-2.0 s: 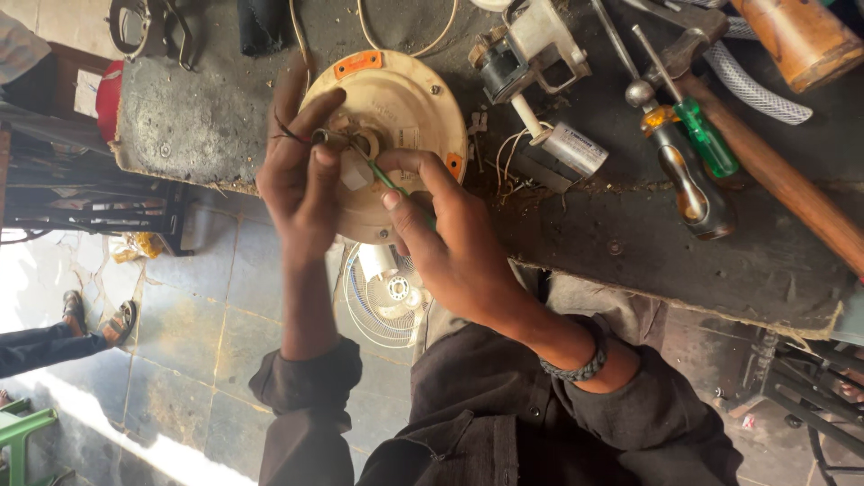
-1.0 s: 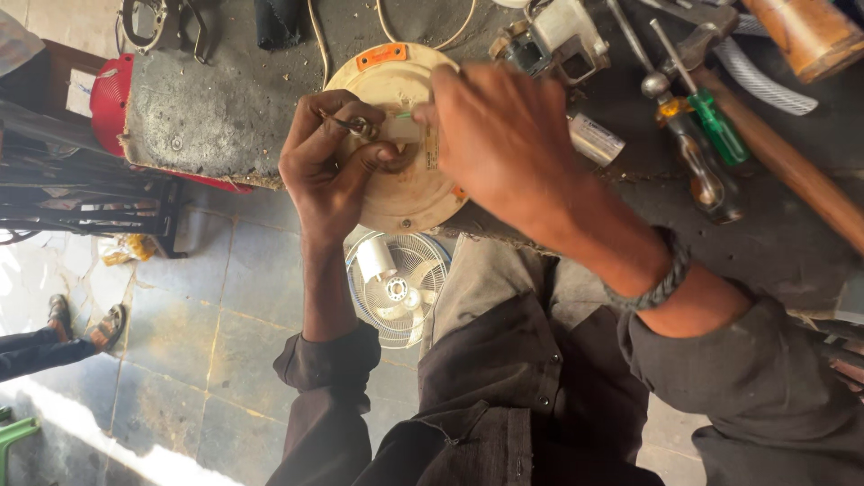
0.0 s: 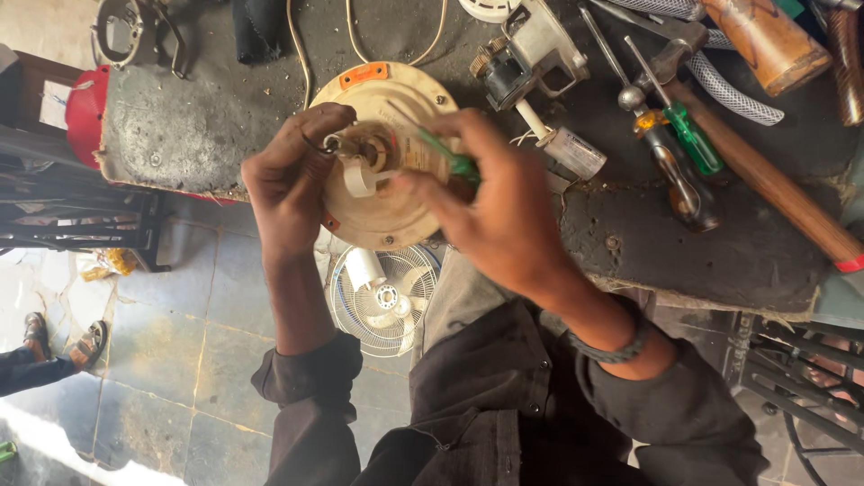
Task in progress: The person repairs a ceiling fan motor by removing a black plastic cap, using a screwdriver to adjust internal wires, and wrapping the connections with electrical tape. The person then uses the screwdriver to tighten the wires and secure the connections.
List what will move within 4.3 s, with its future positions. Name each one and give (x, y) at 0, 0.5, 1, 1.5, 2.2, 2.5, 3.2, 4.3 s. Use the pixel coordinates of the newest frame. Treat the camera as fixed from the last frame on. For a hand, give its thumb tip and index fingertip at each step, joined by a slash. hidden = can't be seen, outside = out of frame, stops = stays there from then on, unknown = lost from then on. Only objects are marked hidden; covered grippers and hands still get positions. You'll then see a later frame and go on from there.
thin green screwdriver: (435, 143) (467, 169) (468, 212) (425, 184) (397, 158) stops
cream ceiling fan motor: (387, 154) (388, 158) (401, 146) stops
left hand: (329, 136)/(335, 105) (349, 148)/(358, 118) (330, 124)/(322, 109) (324, 112)/(323, 102) (343, 122)/(345, 107) (348, 122)/(353, 111) (353, 121)/(359, 114) (361, 112)/(365, 102)
right hand: (402, 175)/(419, 145) (442, 167)/(445, 175) (464, 225)/(450, 187) (431, 202)/(421, 168) (409, 187)/(405, 150) (412, 188)/(406, 154) (410, 188)/(404, 151) (404, 190)/(402, 156)

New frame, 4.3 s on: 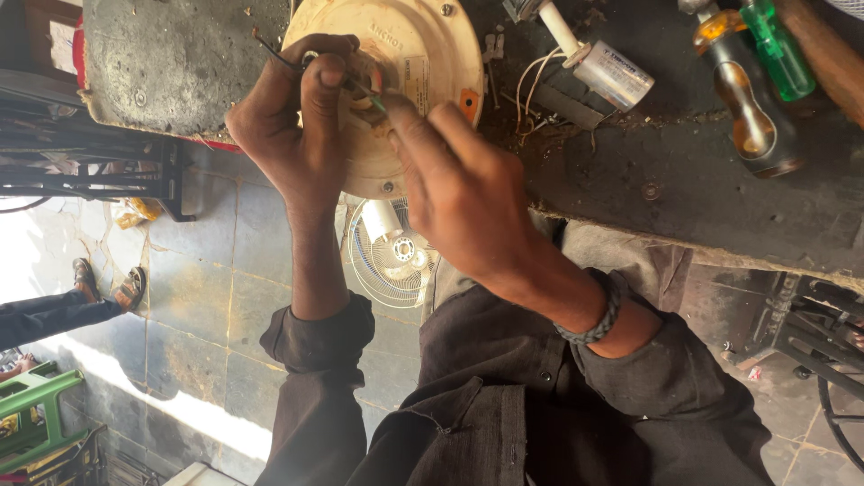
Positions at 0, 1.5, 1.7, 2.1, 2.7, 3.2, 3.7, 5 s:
thin green screwdriver: (382, 107) (395, 105) (397, 103) (403, 99) (401, 106) (404, 115) (410, 123) (405, 125)
left hand: (331, 41)/(338, 27) (342, 47)/(357, 41) (340, 50)/(353, 43) (333, 49)/(353, 49) (345, 34)/(364, 33) (343, 22)/(361, 16) (356, 39)/(345, 30) (345, 57)/(340, 56)
right hand: (395, 147)/(390, 102) (421, 127)/(408, 92) (419, 132)/(410, 94) (408, 117)/(413, 101) (421, 124)/(413, 95) (410, 135)/(405, 104) (406, 136)/(402, 120) (413, 139)/(395, 95)

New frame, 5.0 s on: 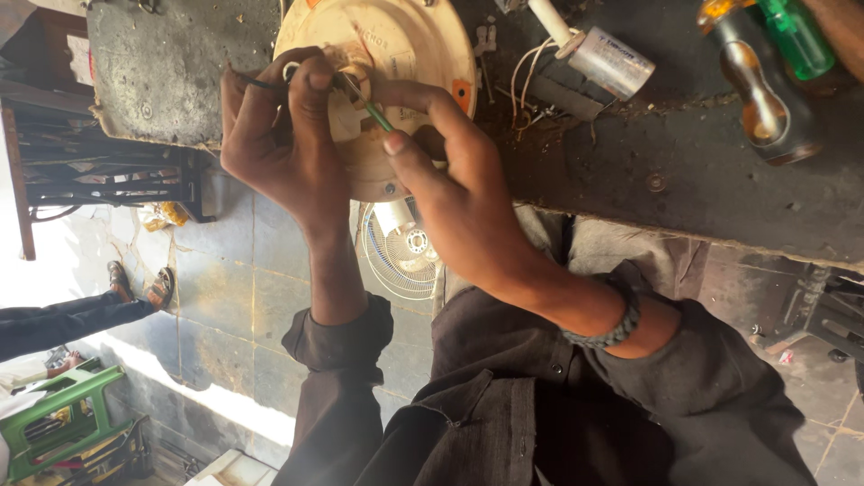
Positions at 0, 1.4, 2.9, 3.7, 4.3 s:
thin green screwdriver: (383, 124) (375, 160) (358, 94) (357, 74) (373, 67)
left hand: (318, 60)/(314, 59) (278, 73)/(263, 44) (271, 30)/(267, 10) (292, 8)/outside (304, 13)/outside
right hand: (392, 138)/(371, 94) (395, 185)/(381, 143) (380, 134)/(369, 82) (381, 103)/(368, 60) (390, 80)/(383, 71)

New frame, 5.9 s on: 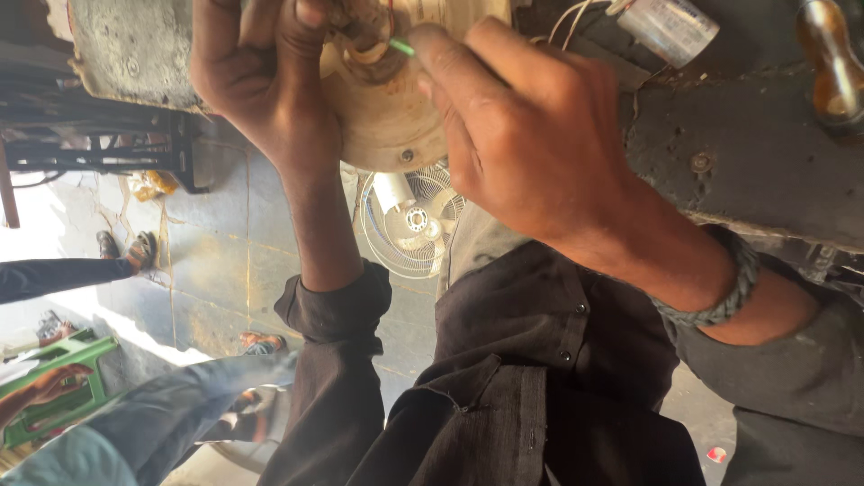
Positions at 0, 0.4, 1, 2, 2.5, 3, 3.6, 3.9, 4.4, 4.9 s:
thin green screwdriver: (406, 50) (388, 55) hidden (390, 42) (414, 65) (414, 72) (392, 71) (398, 56) (435, 38) (415, 49)
cream ceiling fan motor: (393, 51) (393, 52) (393, 52) (395, 49) (395, 52) (396, 51) (401, 56) stops
right hand: (422, 78)/(413, 35) (434, 95)/(407, 35) (445, 58)/(421, 34) (441, 65)/(418, 33) (429, 82)/(416, 50) (428, 99)/(423, 65) (433, 108)/(415, 57) (456, 74)/(431, 37) (479, 58)/(444, 40) (473, 48)/(453, 50)

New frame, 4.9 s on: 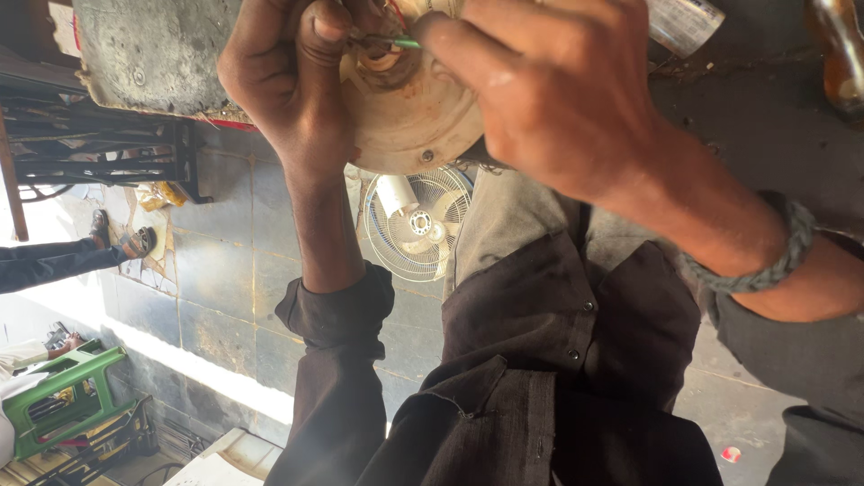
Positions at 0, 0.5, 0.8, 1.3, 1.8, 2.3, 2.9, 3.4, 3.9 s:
thin green screwdriver: (412, 45) (419, 40) (426, 48) (420, 60) (414, 59) (400, 54) (406, 85) (430, 159) (453, 228)
cream ceiling fan motor: (402, 57) (404, 55) (399, 55) (392, 59) (394, 61) (383, 61) (380, 52) (372, 55) (370, 40)
left hand: outside outside outside (324, 13)/(352, 12) (320, 29)/(352, 11) (327, 21)/(350, 24) (333, 21)/outside (331, 17)/outside (379, 47)/outside
right hand: (470, 42)/(450, 45) (450, 52)/(451, 35) (451, 45)/(434, 45) (432, 54)/(429, 87) (467, 47)/(460, 40) (459, 50)/(489, 56) (451, 89)/(440, 65) (406, 119)/(418, 102) (484, 238)/(481, 213)

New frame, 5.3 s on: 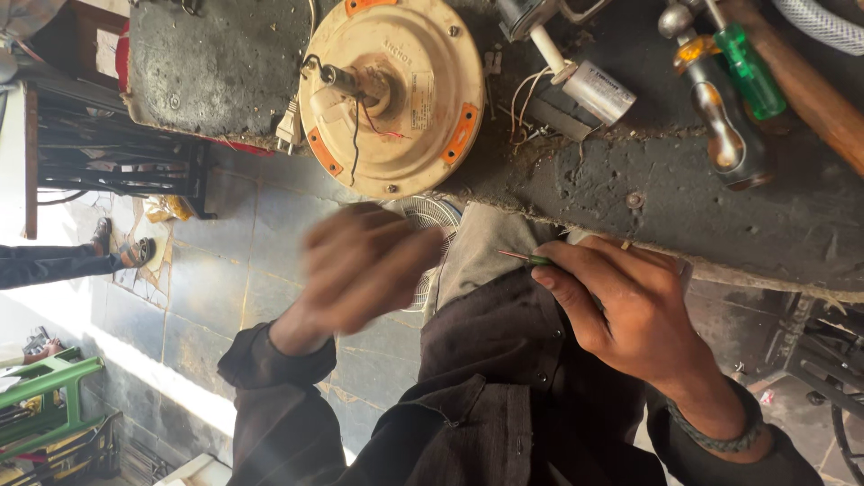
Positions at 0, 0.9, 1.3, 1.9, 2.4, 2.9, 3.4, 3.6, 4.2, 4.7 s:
thin green screwdriver: (543, 262) (421, 160) (415, 130) (397, 122) (400, 125) (397, 127) (404, 122) (397, 130) (402, 114) (389, 125)
left hand: (413, 254)/(417, 242) (336, 101)/(307, 55) (333, 33)/outside (339, 73)/(379, 57) (342, 87)/(377, 71) (348, 75)/(385, 62) (355, 85)/(392, 77) (358, 83)/(384, 73) (345, 88)/(382, 76) (346, 85)/(380, 67)
right hand: (541, 271)/(549, 253) (431, 174)/(416, 136) (418, 136)/(395, 114) (394, 132)/(376, 119) (397, 132)/(383, 132) (396, 137)/(368, 103) (411, 129)/(380, 102) (398, 143)/(371, 108) (410, 120)/(380, 92) (395, 140)/(372, 99)

